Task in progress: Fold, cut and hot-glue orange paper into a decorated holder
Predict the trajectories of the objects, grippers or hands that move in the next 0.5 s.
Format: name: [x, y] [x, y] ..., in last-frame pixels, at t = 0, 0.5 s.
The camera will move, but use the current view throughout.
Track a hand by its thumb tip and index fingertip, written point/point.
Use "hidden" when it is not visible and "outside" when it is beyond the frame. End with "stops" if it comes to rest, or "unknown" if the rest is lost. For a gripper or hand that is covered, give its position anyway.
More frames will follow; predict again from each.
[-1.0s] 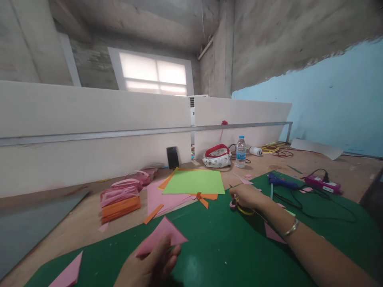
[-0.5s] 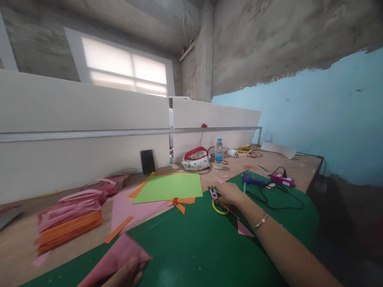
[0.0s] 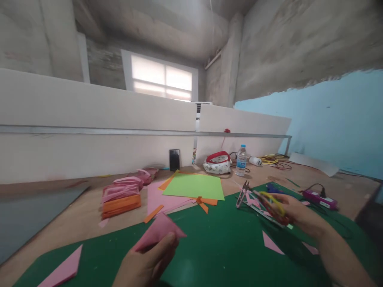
yellow-handled scissors: [269, 203] [197, 233]
small pink-handled scissors: [243, 194] [247, 203]
right hand: [263, 204]/[260, 201] [173, 255]/[183, 228]

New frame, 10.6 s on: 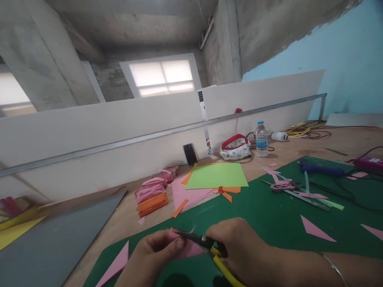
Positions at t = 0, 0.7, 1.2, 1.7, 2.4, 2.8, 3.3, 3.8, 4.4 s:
yellow-handled scissors: [214, 252] [214, 253] [216, 252] [218, 233] [222, 231] [218, 231] [219, 225] [222, 218] [216, 242]
folded pink paper triangle: [188, 247] [193, 250] [197, 254] [195, 240] [195, 235] [191, 236] [202, 252] [184, 233] [170, 230]
left hand: [187, 236]/[184, 246] [194, 241]/[191, 251] [200, 246]/[196, 256] [195, 236]/[195, 240] [192, 232]/[191, 234] [194, 235]/[188, 222] [197, 238]/[189, 225] [204, 234]/[202, 251] [188, 228]/[184, 248]
right hand: [219, 258]/[215, 254] [216, 262]/[216, 258] [216, 254]/[218, 256] [206, 257]/[199, 236] [211, 244]/[201, 223] [205, 249]/[198, 226] [212, 244]/[198, 225] [207, 237]/[204, 220] [203, 263]/[202, 257]

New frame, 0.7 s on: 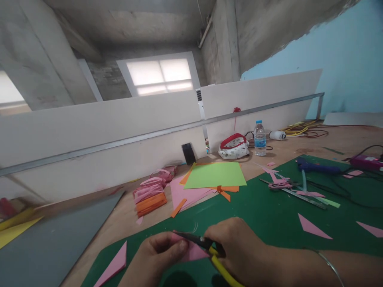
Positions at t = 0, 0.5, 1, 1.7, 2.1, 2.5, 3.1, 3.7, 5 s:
yellow-handled scissors: [212, 253] [214, 251] [216, 232] [219, 230] [216, 230] [217, 225] [220, 217] [214, 242] [212, 247]
folded pink paper triangle: [191, 250] [195, 254] [193, 240] [193, 235] [189, 235] [200, 252] [182, 233] [168, 230] [170, 231]
left hand: [191, 241]/[188, 251] [198, 246]/[194, 255] [193, 236]/[193, 240] [190, 232]/[189, 234] [191, 235]/[186, 222] [195, 238]/[187, 225] [202, 234]/[200, 251] [186, 228]/[182, 248] [189, 235]/[184, 253]
right hand: [214, 261]/[214, 257] [214, 254]/[216, 255] [204, 257]/[197, 235] [208, 244]/[199, 223] [203, 248]/[196, 225] [210, 244]/[196, 225] [205, 236]/[202, 220] [201, 263]/[200, 257] [197, 263]/[204, 271]

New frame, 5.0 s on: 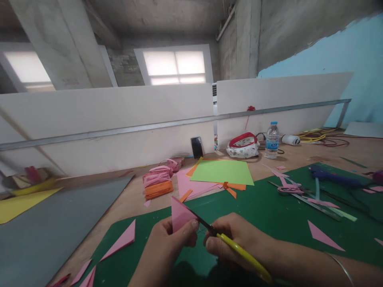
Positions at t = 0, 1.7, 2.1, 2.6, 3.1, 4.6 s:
folded pink paper triangle: [181, 215] hidden [184, 225] [186, 229] [187, 231] [192, 240]
right hand: [206, 248]/[211, 256] [205, 258]/[214, 260] [206, 256]/[217, 262] [207, 255]/[216, 261] [206, 258]/[217, 262] [213, 255]/[216, 261]

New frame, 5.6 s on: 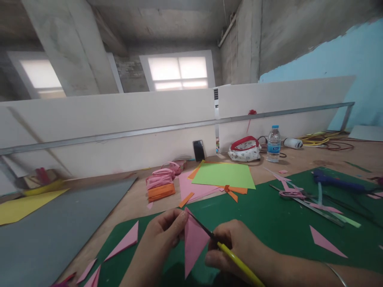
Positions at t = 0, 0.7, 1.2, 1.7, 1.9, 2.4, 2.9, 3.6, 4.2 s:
yellow-handled scissors: [220, 245] [219, 248] [219, 248] [218, 248] [220, 248] [221, 249] [219, 248] [227, 225] [227, 224]
folded pink paper triangle: [194, 242] [194, 247] [198, 249] [198, 249] [199, 249] [201, 252] [201, 253] [203, 241] [200, 227]
left hand: [191, 209]/[191, 228] [192, 215]/[186, 234] [194, 216]/[188, 236] [194, 216]/[189, 235] [194, 219]/[188, 238] [198, 219]/[190, 236] [198, 219]/[191, 238] [201, 217]/[198, 234] [199, 214]/[201, 221]
right hand: [209, 266]/[215, 265] [210, 263]/[218, 268] [205, 261]/[214, 267] [199, 275]/[219, 267] [202, 275]/[221, 268] [205, 264]/[217, 265] [212, 265]/[221, 264] [209, 240]/[208, 228] [208, 244]/[207, 226]

